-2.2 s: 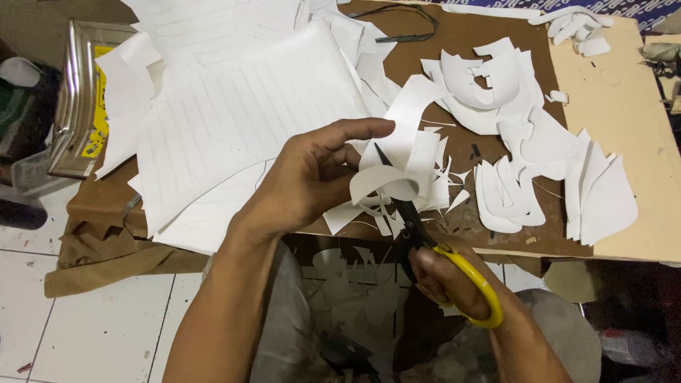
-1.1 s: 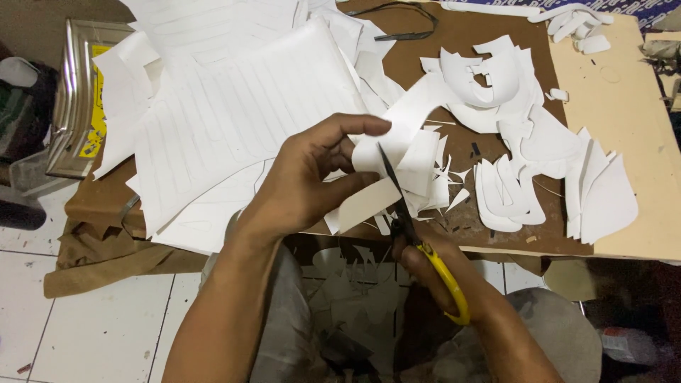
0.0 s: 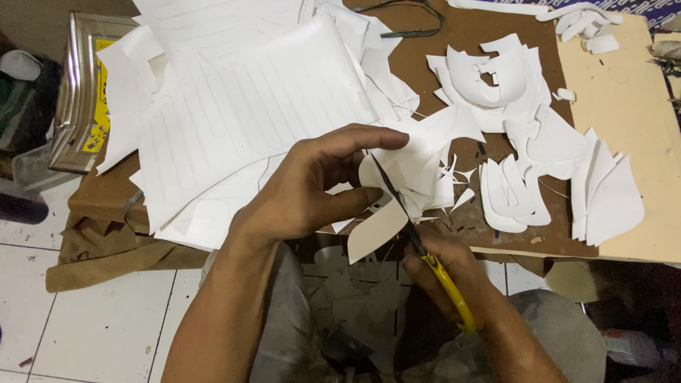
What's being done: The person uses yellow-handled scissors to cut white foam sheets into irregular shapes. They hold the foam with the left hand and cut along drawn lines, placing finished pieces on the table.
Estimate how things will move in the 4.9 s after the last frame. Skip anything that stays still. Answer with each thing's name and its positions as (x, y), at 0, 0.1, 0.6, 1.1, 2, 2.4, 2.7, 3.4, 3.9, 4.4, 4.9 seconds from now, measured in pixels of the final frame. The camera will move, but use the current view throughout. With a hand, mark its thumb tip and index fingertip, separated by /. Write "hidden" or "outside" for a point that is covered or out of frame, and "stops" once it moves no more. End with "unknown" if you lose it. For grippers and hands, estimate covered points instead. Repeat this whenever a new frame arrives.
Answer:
yellow-handled scissors: (415, 237) (417, 236) (417, 233) (418, 231) (415, 228) (431, 223) (430, 224) (423, 224) (420, 222) (423, 223) (442, 214)
U-shaped white foam piece: (396, 172) (397, 170) (396, 158) (390, 150) (391, 144) (421, 164) (419, 163) (405, 165) (403, 165) (405, 167) (433, 200)
left hand: (380, 197)/(403, 144) (377, 197)/(400, 144) (377, 188)/(398, 140) (374, 175)/(388, 115) (385, 159)/(376, 107) (414, 188)/(412, 131) (415, 186)/(412, 129) (397, 168)/(394, 135) (396, 165)/(389, 132) (397, 166)/(388, 128) (424, 190)/(428, 157)
right hand: (407, 256)/(419, 271) (407, 254)/(421, 275) (411, 252)/(430, 270) (413, 250)/(429, 271) (405, 254)/(415, 270) (413, 243)/(405, 238) (414, 238)/(411, 249) (401, 241)/(388, 239) (405, 239)/(405, 249) (408, 241)/(397, 232) (419, 223)/(409, 222)

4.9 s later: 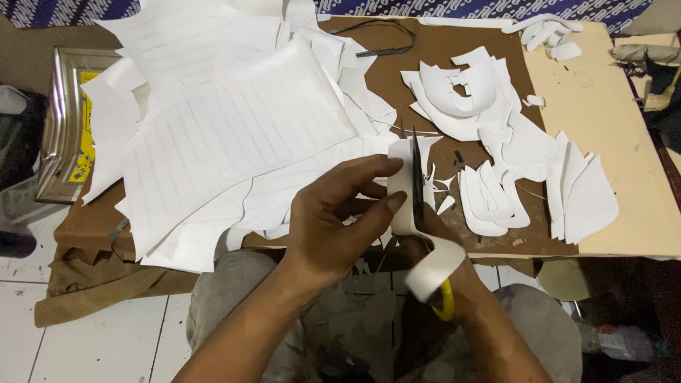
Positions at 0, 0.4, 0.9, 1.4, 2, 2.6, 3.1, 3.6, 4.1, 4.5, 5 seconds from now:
yellow-handled scissors: (420, 220) (424, 222) (428, 227) (446, 210) (502, 180) (428, 237) (395, 246) (395, 239) (398, 237) (397, 239) (393, 242)
U-shaped white foam piece: (404, 207) (398, 211) (385, 219) (371, 244) (428, 233) (353, 139) (365, 142) (370, 148) (374, 146) (377, 144) (380, 138)
left hand: (396, 198)/(397, 167) (393, 205)/(395, 169) (379, 206)/(394, 175) (375, 221)/(381, 192) (420, 234)/(416, 220) (327, 153)/(335, 133) (348, 165)/(348, 133) (364, 171)/(363, 140) (368, 170)/(364, 141) stops
right hand: (399, 230)/(391, 230) (411, 243)/(401, 234) (413, 250)/(412, 249) (425, 232)/(423, 238) (454, 183)/(457, 191) (406, 265)/(411, 272) (390, 262)/(389, 277) (394, 260)/(388, 280) (394, 257)/(400, 283) (389, 261)/(395, 281) (386, 251)/(390, 280)

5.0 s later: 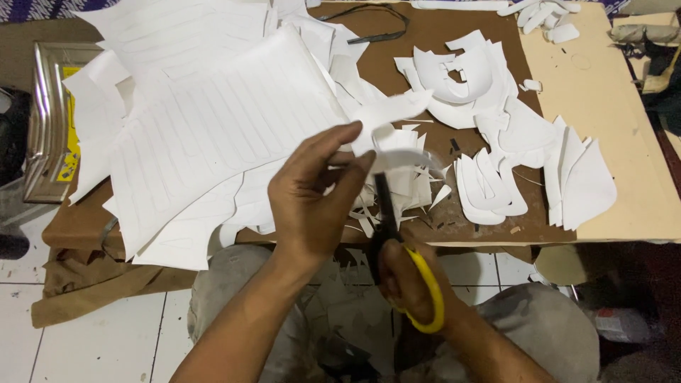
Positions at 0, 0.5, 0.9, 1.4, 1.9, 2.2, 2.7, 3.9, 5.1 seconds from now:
yellow-handled scissors: (390, 234) (464, 210) (657, 212) (564, 199) (514, 190) (489, 184) (445, 188) (396, 229) (404, 226)
U-shaped white foam piece: (375, 128) (372, 125) (454, 155) (482, 172) stops
rectangular white foam sheet: (399, 157) (399, 157) (399, 157) (399, 157) (399, 157) (406, 158) (372, 121) (370, 110) (380, 127)
left hand: (368, 162)/(357, 129) (329, 136)/(321, 115) (414, 168)/(416, 148) (444, 227)/(456, 207) (361, 166)/(356, 148) (368, 160)/(372, 152) (319, 127)/(320, 110) (371, 157)/(354, 105) (376, 157)/(365, 118)
right hand: (384, 244)/(388, 272) (451, 216)/(433, 249) (648, 216)/(582, 225) (539, 205)/(519, 219) (478, 204)/(482, 210) (447, 192)/(455, 212) (430, 197)/(414, 212) (388, 250)/(381, 255) (394, 249)/(395, 262)

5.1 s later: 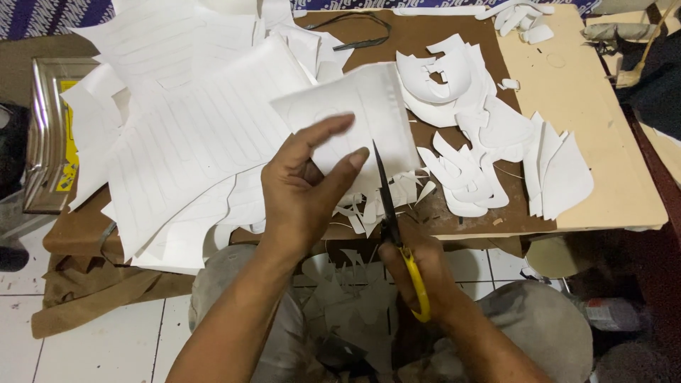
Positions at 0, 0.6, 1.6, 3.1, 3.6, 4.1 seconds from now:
yellow-handled scissors: (392, 223) (410, 219) (413, 218) (412, 219) (410, 212) (420, 210)
rectangular white foam sheet: (349, 126) (379, 147) (384, 172) (381, 169) (380, 174) (384, 176)
left hand: (360, 157)/(348, 121) (389, 184)/(378, 133) (393, 189)/(389, 149) (389, 186)/(385, 146) (389, 188)/(391, 153) (391, 194)/(394, 156)
right hand: (382, 245)/(384, 259) (396, 237)/(386, 224) (399, 233)/(386, 203) (399, 233)/(390, 241) (399, 232)/(393, 234) (410, 228)/(402, 233)

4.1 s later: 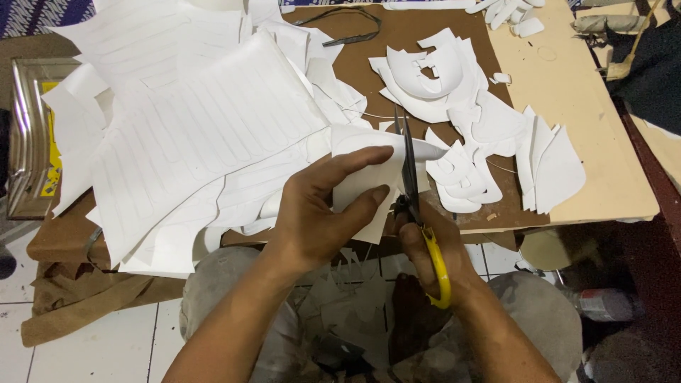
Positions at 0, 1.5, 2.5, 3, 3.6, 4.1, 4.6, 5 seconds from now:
yellow-handled scissors: (413, 206) (422, 191) (417, 201) (414, 205) (409, 206) (383, 211) (400, 202) (406, 200)
rectangular white foam sheet: (375, 173) (392, 110) (363, 137) (352, 136) (342, 118) (313, 132) (340, 147) (345, 148)
left hand: (383, 191)/(385, 153) (379, 170)/(337, 106) (365, 164)/(355, 132) (354, 166)/(345, 132) (326, 145)/(302, 121) (353, 153)/(331, 120) (377, 165)/(362, 130) (383, 168)/(369, 131)
right hand: (403, 225)/(396, 230) (411, 202)/(392, 227) (407, 216)/(399, 227) (404, 222)/(397, 232) (397, 219)/(402, 242) (370, 227)/(365, 230) (381, 226)/(370, 200) (393, 223)/(382, 200)

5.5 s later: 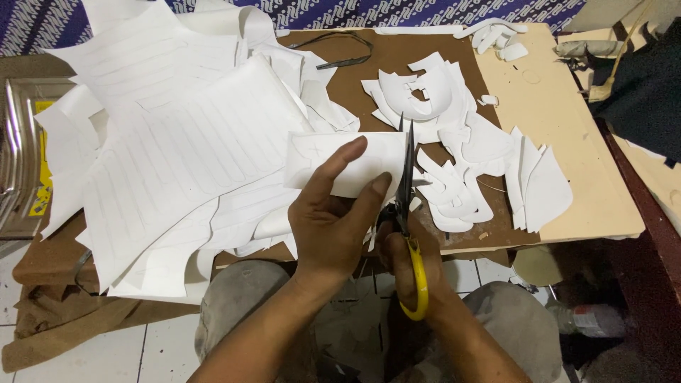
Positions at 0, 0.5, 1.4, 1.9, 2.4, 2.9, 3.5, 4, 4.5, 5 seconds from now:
yellow-handled scissors: (403, 215) (399, 215) (410, 215) (389, 220) (393, 223) (384, 226) (380, 227) (386, 221) (381, 223) (398, 215)
rectangular white foam sheet: (345, 163) (336, 157) (340, 152) (322, 145) (320, 136) (308, 138) (309, 137) (337, 154) (331, 156) (361, 177)
left hand: (382, 182)/(365, 146) (369, 182)/(357, 140) (367, 190)/(362, 147) (362, 175)/(341, 142) (354, 177)/(336, 127) (340, 167)/(320, 126) (337, 167)/(311, 114) (358, 184)/(342, 128) (349, 172)/(336, 129) (377, 193)/(370, 145)
right hand: (388, 234)/(380, 238) (392, 238)/(382, 234) (401, 234)/(392, 236) (381, 241)/(377, 242) (385, 243)/(377, 240) (376, 250)/(380, 256) (374, 250)/(369, 250) (379, 242)/(375, 246) (373, 243)/(370, 253) (382, 235)/(385, 192)

